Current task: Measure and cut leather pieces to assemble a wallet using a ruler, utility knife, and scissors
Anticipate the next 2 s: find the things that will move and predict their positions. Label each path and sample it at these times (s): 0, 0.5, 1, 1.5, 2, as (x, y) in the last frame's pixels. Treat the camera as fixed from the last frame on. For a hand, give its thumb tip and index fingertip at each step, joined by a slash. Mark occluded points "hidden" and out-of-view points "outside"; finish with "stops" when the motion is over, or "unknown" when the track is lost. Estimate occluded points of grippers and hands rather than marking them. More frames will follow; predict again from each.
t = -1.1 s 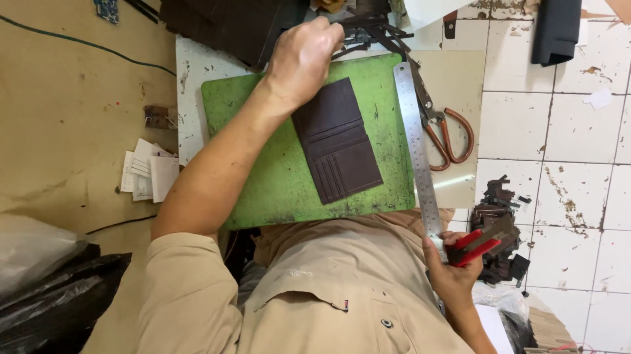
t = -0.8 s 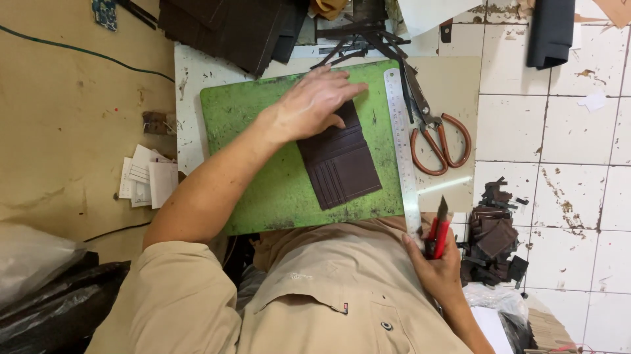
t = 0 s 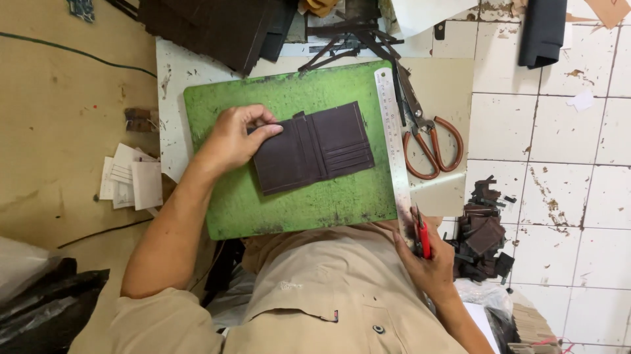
steel ruler: (394, 155) (359, 157) stops
red utility knife: (422, 234) (390, 237) stops
left hand: (277, 133)/(277, 127) (319, 139)/(304, 110) (360, 163)/(350, 120) stops
right hand: (395, 233)/(409, 213) (375, 239)/(384, 209) stops

